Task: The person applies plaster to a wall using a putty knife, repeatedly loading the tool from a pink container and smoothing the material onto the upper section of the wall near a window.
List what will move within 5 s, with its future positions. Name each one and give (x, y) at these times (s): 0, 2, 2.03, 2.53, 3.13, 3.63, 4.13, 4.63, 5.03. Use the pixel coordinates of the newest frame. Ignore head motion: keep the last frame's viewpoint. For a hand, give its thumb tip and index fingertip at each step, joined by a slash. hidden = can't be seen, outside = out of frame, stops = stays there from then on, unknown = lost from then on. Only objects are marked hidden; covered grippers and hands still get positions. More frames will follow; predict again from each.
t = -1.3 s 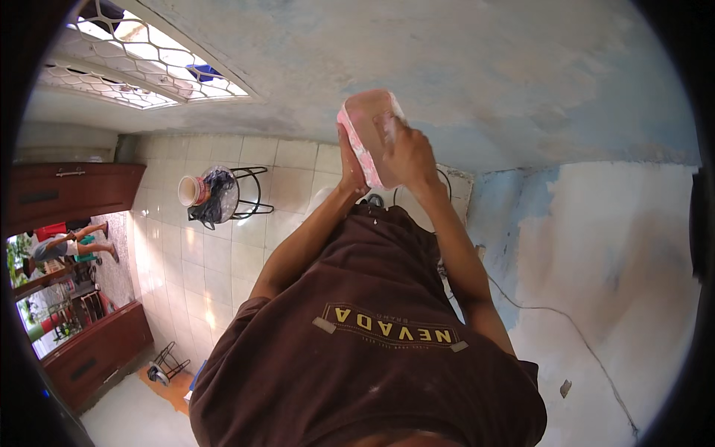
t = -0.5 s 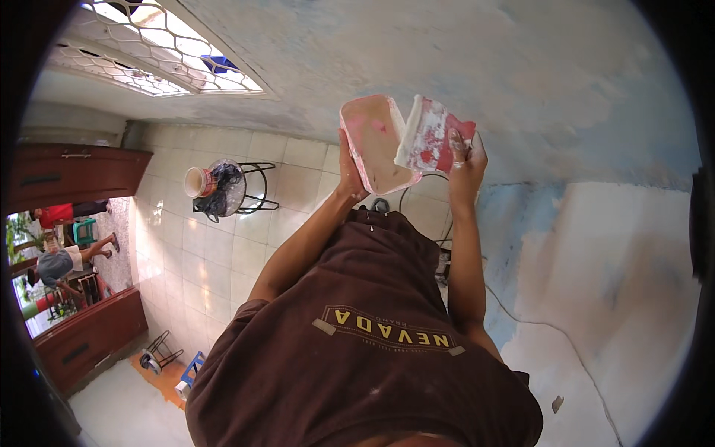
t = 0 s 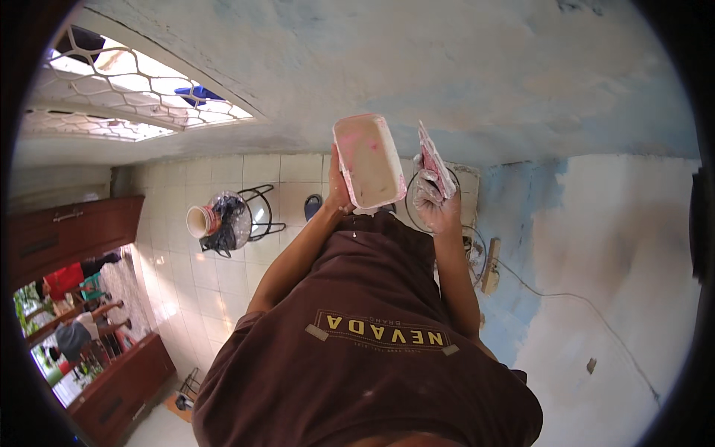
pink rectangular plaster container: (369, 162) (255, 180) (255, 180) (263, 177) (268, 181) (266, 185) (246, 184) (261, 183) (253, 181)
red putty knife: (435, 161) (402, 115) (407, 117) (373, 114) (377, 127) (376, 143) (364, 139) (389, 149) (333, 114)
left hand: (336, 145)/(370, 138) (239, 163)/(263, 164) (239, 164)/(263, 165) (246, 161)/(274, 163) (253, 167)/(278, 171) (249, 170)/(273, 174) (235, 176)/(255, 178) (242, 172)/(268, 176) (239, 170)/(262, 173)
right hand: (441, 168)/(421, 157) (416, 116)/(413, 114) (419, 121)/(416, 119) (385, 115)/(382, 113) (384, 126)/(382, 123) (377, 138)/(375, 138) (370, 138)/(363, 137) (389, 146)/(383, 146) (334, 123)/(341, 116)

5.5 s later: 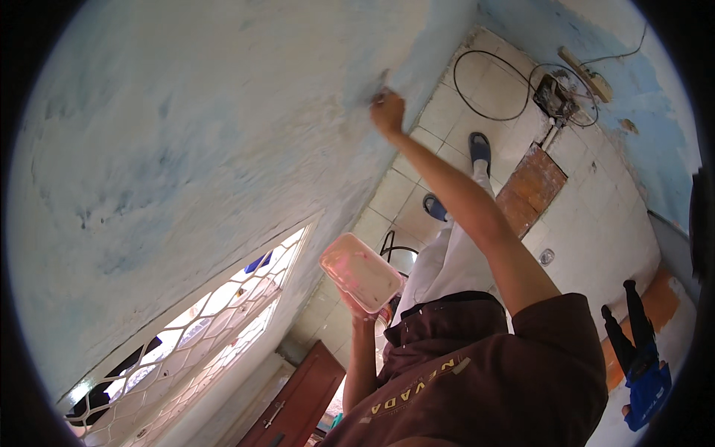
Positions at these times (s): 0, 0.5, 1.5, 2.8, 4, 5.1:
pink rectangular plaster container: (361, 274) (359, 268) (354, 267) (336, 234) (338, 239) (361, 215)
red putty knife: (381, 91) (404, 85) (398, 134) (347, 230) (314, 267) (453, 137)
left hand: (340, 280)/(362, 256) (336, 280)/(358, 255) (336, 276)/(352, 251) (292, 249)/(313, 203) (299, 262)/(305, 212) (325, 229)/(344, 194)
right hand: (379, 98)/(380, 102) (410, 69)/(409, 77) (397, 127)/(396, 129) (358, 212)/(369, 190) (321, 266)/(311, 251) (470, 144)/(448, 131)

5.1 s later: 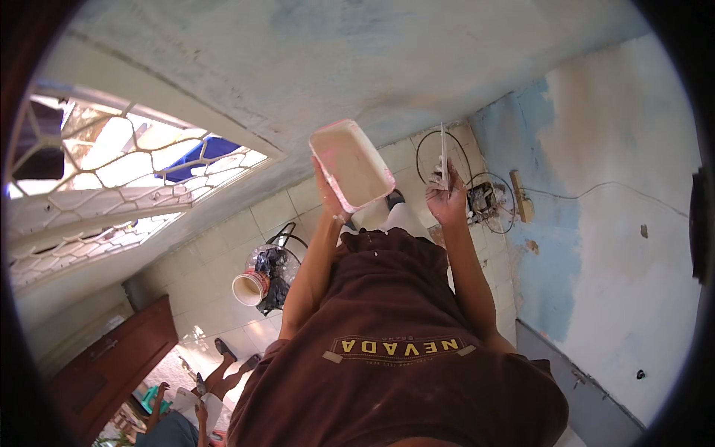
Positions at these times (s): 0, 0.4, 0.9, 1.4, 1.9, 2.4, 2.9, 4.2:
pink rectangular plaster container: (352, 167) (345, 196) (354, 232) (356, 229) (358, 226) (343, 236) (346, 231) (313, 218)
red putty knife: (444, 158) (430, 155) (411, 108) (374, 121) (412, 107) (375, 123) (410, 108) (415, 84)
left hand: (317, 159)/(350, 145) (316, 191)/(343, 177) (327, 227)/(345, 217) (333, 220)/(345, 212) (338, 221)/(347, 214) (326, 228)/(335, 219) (327, 227)/(339, 219) (293, 203)/(314, 199)
right hand: (451, 167)/(443, 153) (435, 156)/(432, 154) (416, 108)/(415, 106) (380, 118)/(380, 119) (422, 109)/(418, 107) (381, 120)/(374, 124) (419, 106)/(415, 108) (428, 81)/(421, 82)

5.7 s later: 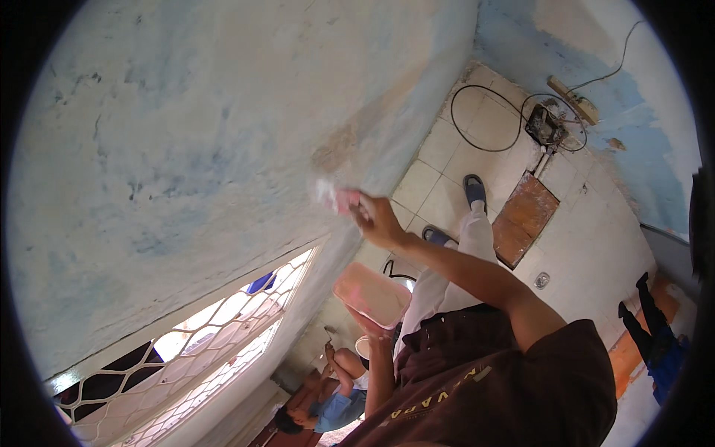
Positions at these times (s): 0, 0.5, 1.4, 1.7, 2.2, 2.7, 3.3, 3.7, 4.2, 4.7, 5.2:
pink rectangular plaster container: (373, 296) (396, 230) (458, 153) (461, 156) (462, 153) (486, 158) (437, 196) (439, 194) (404, 201) stops
red putty knife: (338, 198) (437, 208) (487, 134) (493, 126) (518, 127) (565, 102) (463, 75) (449, 36) (432, 66) (447, 57) (474, 45)
left hand: (346, 297)/(365, 276) (353, 238)/(374, 204) (416, 171)/(430, 121) (417, 178)/(427, 128) (415, 168)/(437, 122) (436, 164)/(460, 131) (415, 203)/(423, 186) (418, 200)/(425, 188) (381, 204)/(393, 196) (372, 194)/(387, 187) (372, 193)/(390, 180)
right hand: (356, 199)/(354, 187) (445, 190)/(445, 170) (495, 129)/(484, 109) (498, 122)/(488, 103) (528, 104)/(521, 97) (581, 107)/(568, 101) (463, 71)/(460, 71) (456, 38)/(450, 37) (427, 73)/(430, 66) (455, 49)/(453, 53) (468, 41)/(467, 41)

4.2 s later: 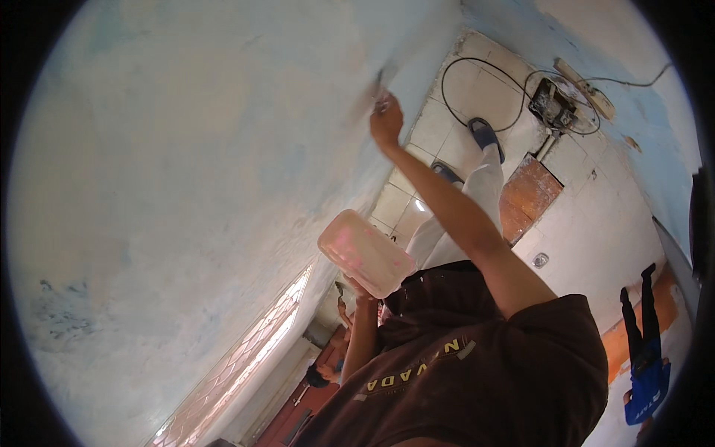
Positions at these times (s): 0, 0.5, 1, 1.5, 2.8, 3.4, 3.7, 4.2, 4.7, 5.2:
pink rectangular plaster container: (366, 254) (365, 245) (365, 250) (361, 249) (369, 219) (367, 208) (377, 180) (392, 193) (385, 220) (383, 219)
red putty knife: (381, 94) (397, 77) (428, 58) (415, 99) (439, 34) outside (436, 25) (371, 72) (415, 81) (381, 3)
left hand: (342, 269)/(360, 243) (336, 257)/(356, 232) (336, 256)/(355, 230) (335, 258)/(351, 234) (336, 234)/(353, 202) (336, 227)/(345, 189) (344, 204)/(349, 166) (357, 212)/(372, 174) (355, 238)/(366, 203) (351, 237)/(364, 202)
right hand: (376, 106)/(379, 94) (405, 65)/(405, 68) (417, 56)/(418, 52) (415, 93)/(411, 92) (435, 22)/(428, 25) outside (447, 20)/(441, 10) (376, 58)/(371, 60) (422, 72)/(417, 73) outside

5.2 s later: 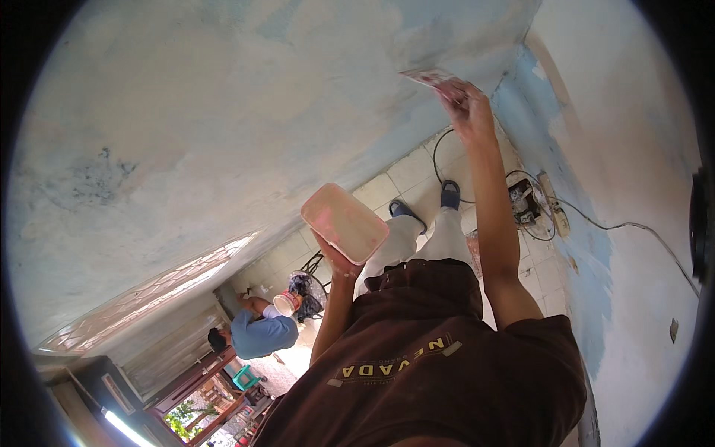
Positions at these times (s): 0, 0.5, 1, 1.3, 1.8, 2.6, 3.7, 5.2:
pink rectangular plaster container: (345, 223) (350, 224) (360, 221) (343, 230) (309, 254) (293, 256) (306, 241) (308, 241)
red putty knife: (437, 83) (392, 135) (456, 107) (439, 113) (411, 140) (327, 144) (337, 206) (362, 104)
left hand: (316, 225)/(338, 205) (317, 223)/(338, 204) (330, 219)/(353, 202) (314, 227)/(336, 210) (284, 251)/(302, 237) (274, 251)/(290, 241) (276, 238)/(297, 221) (279, 245)/(297, 223)
right hand: (459, 83)/(451, 82) (399, 133)/(393, 135) (467, 113)/(462, 110) (437, 114)/(444, 101) (408, 139)/(417, 125) (319, 144)/(339, 126) (348, 205)/(344, 193) (383, 108)/(374, 99)

